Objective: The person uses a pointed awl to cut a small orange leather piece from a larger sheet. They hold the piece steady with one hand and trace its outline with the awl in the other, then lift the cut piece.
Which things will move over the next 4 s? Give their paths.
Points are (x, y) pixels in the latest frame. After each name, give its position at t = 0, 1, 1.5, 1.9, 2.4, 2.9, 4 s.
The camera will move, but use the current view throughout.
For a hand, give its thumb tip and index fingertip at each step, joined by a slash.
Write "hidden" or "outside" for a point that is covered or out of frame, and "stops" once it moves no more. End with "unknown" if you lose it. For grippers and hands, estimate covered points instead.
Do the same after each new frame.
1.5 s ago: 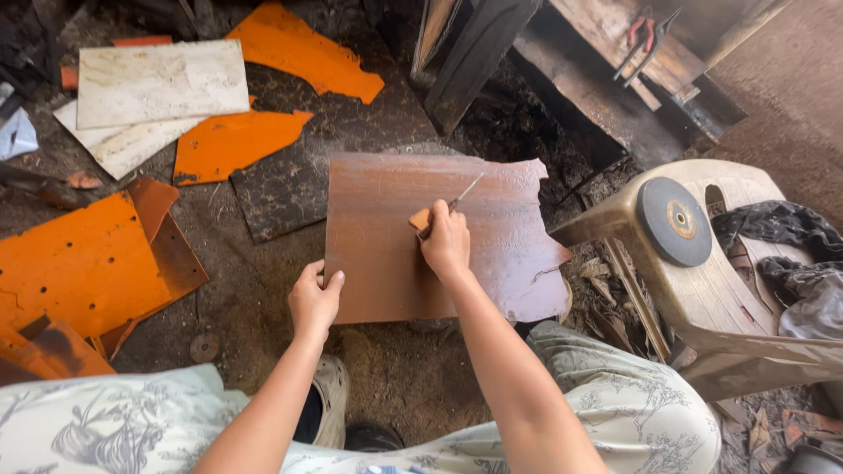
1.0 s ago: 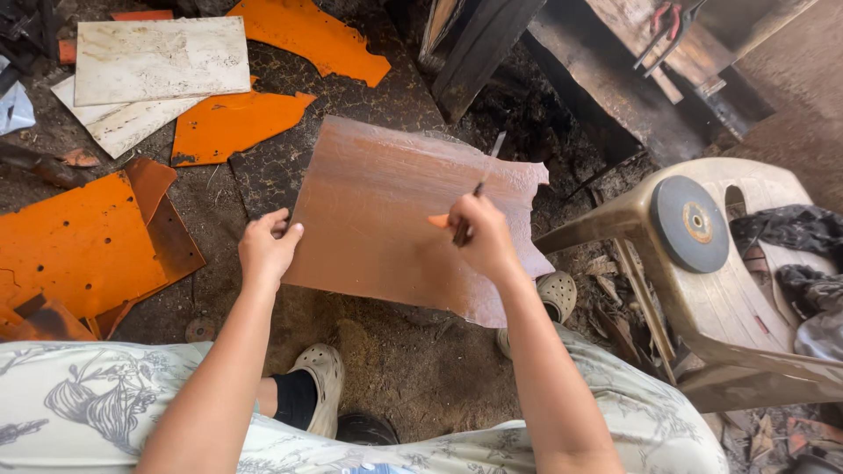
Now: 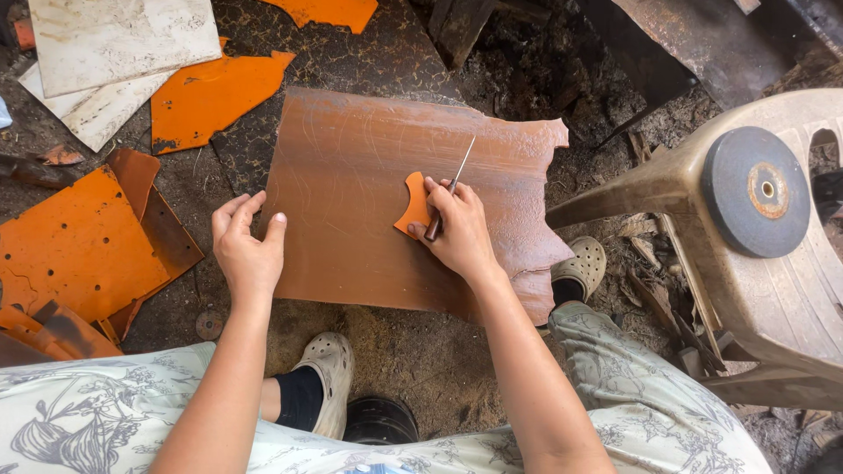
awl with dark wooden handle: (449, 192) (482, 182) (459, 181) (453, 177) (459, 187) (454, 267) (427, 263)
left hand: (279, 220)/(263, 197) (411, 231)/(408, 187) (412, 236)/(411, 189) (411, 238)/(410, 190) (408, 237)/(406, 188) (408, 238)/(403, 192) (404, 231)/(403, 194)
right hand: (412, 232)/(433, 207) (480, 162)/(474, 174) (455, 160)/(459, 185) (446, 153)/(453, 170) (449, 163)/(451, 184) (451, 238)/(448, 260) (416, 235)/(409, 252)

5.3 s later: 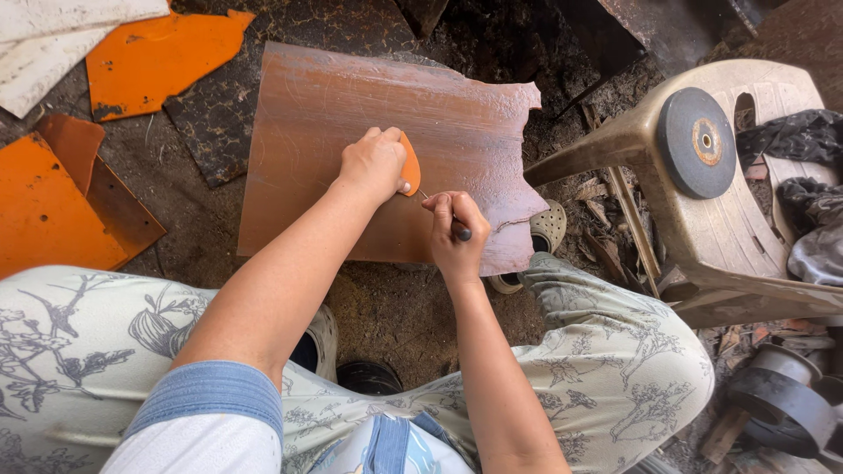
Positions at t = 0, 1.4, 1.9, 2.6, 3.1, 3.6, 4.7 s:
small curved orange piece: (410, 166) (396, 149) (395, 148) (406, 159) (409, 167) stops
awl with dark wooden handle: (448, 220) (417, 113) (430, 113) (458, 154) (459, 194) (444, 187) (442, 180)
left hand: (403, 189)/(394, 160) (401, 191)/(408, 164) (399, 189)/(405, 166) (412, 193)/(408, 156) (404, 189)/(399, 168) (408, 195)/(418, 106) (410, 192)/(420, 144)
right hand: (443, 193)/(436, 207) (397, 103)/(417, 118) (413, 101)/(433, 117) (445, 139)/(460, 157) (447, 177)/(456, 192) (433, 169)/(443, 185) (432, 160)/(442, 181)

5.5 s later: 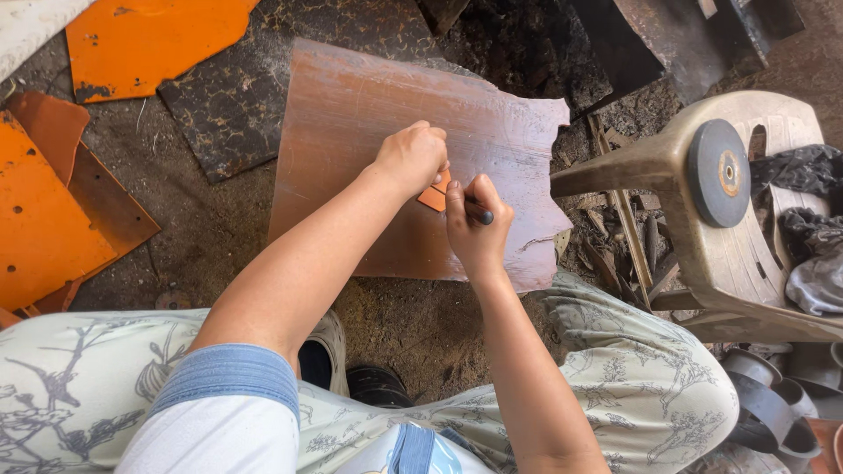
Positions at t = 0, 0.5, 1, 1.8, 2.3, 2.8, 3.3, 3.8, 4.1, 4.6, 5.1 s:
large brown sheet: (419, 169) (419, 169) (419, 169) (400, 177) (382, 174) stops
small curved orange piece: (436, 192) (438, 194) (427, 193) (479, 180) (462, 203) (447, 191) (447, 183) stops
awl with dark wooden handle: (466, 207) (483, 219) (457, 195) (502, 187) (579, 174) (570, 180) (567, 177) (559, 175) (558, 172) (541, 170) (495, 162)
left hand: (435, 174)/(436, 168) (433, 174)/(438, 171) (346, 136)/(338, 98) (293, 184)/(267, 146) (395, 188)/(405, 143) (439, 212)/(448, 174) (439, 198)/(436, 149) (443, 220)/(444, 170) (445, 218)/(444, 167) (444, 209)/(442, 179) (444, 216)/(442, 182)
right hand: (454, 181)/(469, 206) (473, 194)/(481, 213) (440, 185)/(445, 185) (480, 188)/(499, 173) (553, 172)/(562, 172) (547, 174)/(557, 176) (544, 170)/(557, 171) (535, 169)/(547, 170) (535, 166)/(546, 166) (544, 145)/(524, 155) (485, 136)/(484, 154)

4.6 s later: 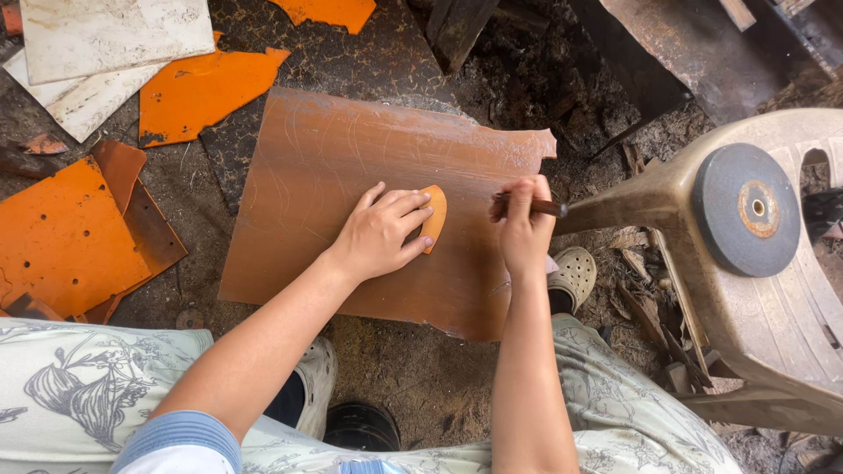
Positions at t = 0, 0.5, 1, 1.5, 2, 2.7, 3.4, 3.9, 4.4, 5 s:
awl with dark wooden handle: (527, 205) (478, 197) (476, 193) (482, 252) (460, 293) (449, 262) (508, 244) (448, 228) (446, 229) (446, 222)
left hand: (429, 243)/(428, 213) (430, 250)/(429, 216) (423, 252)/(426, 217) (422, 251)/(423, 221) (420, 244)/(418, 225) (416, 241)/(421, 220) (415, 258)/(431, 214) (419, 255)/(423, 151) (424, 257)/(424, 153) (426, 257)/(427, 151)
right hand: (526, 180)/(510, 190) (466, 171)/(467, 189) (465, 168)/(469, 190) (477, 223)/(474, 244) (456, 263)/(450, 278) (440, 238)/(440, 260) (510, 216)/(502, 236) (434, 203)/(435, 220) (430, 201)/(430, 216) (429, 195)/(444, 220)

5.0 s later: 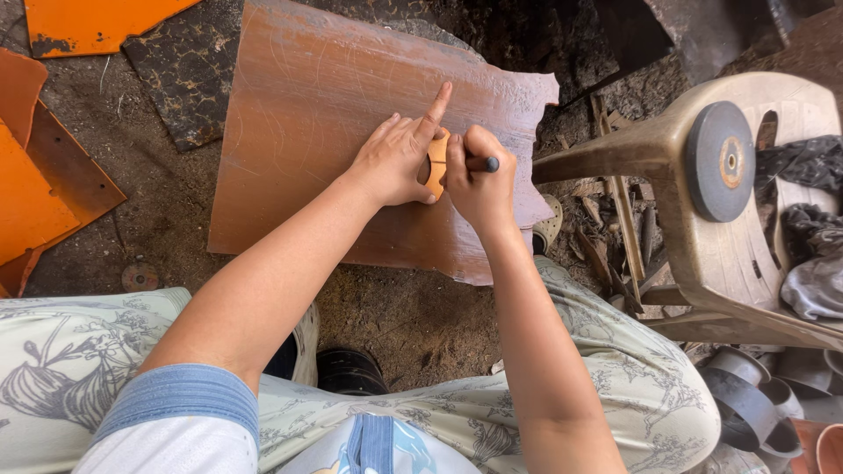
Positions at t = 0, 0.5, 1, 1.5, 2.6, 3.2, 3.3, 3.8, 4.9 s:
small curved orange piece: (436, 165) (451, 177) (435, 152) (431, 150) (427, 176) (461, 181) (458, 183) (457, 173) (456, 165)
awl with dark wooden handle: (469, 163) (487, 198) (524, 136) (466, 118) (709, 127) (733, 136) (721, 138) (698, 125) (552, 122)
left hand: (433, 203)/(447, 87) (452, 208)/(469, 112) (447, 199)/(451, 184) (449, 194)/(455, 171) (435, 159)/(424, 133) (455, 209)/(460, 209) (449, 216)/(453, 214) (455, 196)/(459, 154) (446, 200)/(455, 169)
right hand: (453, 134)/(467, 162) (470, 173)/(467, 189) (518, 112)/(516, 134) (447, 97)/(451, 122) (770, 104)/(714, 106) (797, 116)/(735, 118) (784, 115)/(726, 117) (752, 103)/(704, 106) (576, 102)/(549, 112)

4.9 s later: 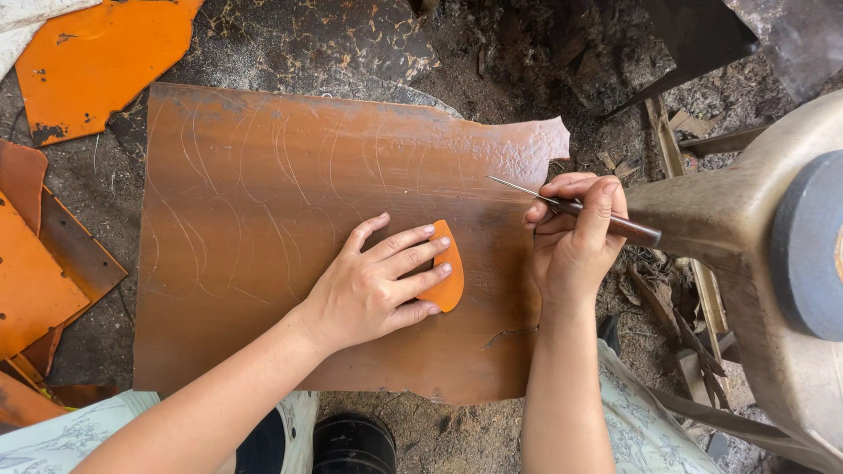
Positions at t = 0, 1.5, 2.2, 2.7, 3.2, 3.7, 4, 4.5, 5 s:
small curved orange piece: (445, 267) (449, 269) (446, 264) (454, 259) (453, 261) (451, 264) (456, 260) (458, 212) (466, 212)
awl with dark wooden handle: (580, 211) (515, 251) (521, 338) (480, 360) (463, 357) (486, 360) (517, 359) (523, 276) (498, 248)
left hand: (432, 314)/(442, 274) (439, 306)/(446, 255) (430, 293)/(446, 254) (433, 269)/(448, 257) (431, 273)/(448, 258) (426, 276)/(444, 259) (431, 270)/(441, 255) (480, 263)/(466, 217) (482, 266)/(469, 217)
right hand: (615, 186)/(576, 194) (499, 225)/(502, 246) (511, 307)/(513, 336) (484, 342)/(483, 368) (453, 326)/(457, 352) (479, 329)/(483, 358) (514, 330)/(515, 353) (509, 247)/(513, 268) (473, 220)/(486, 250)

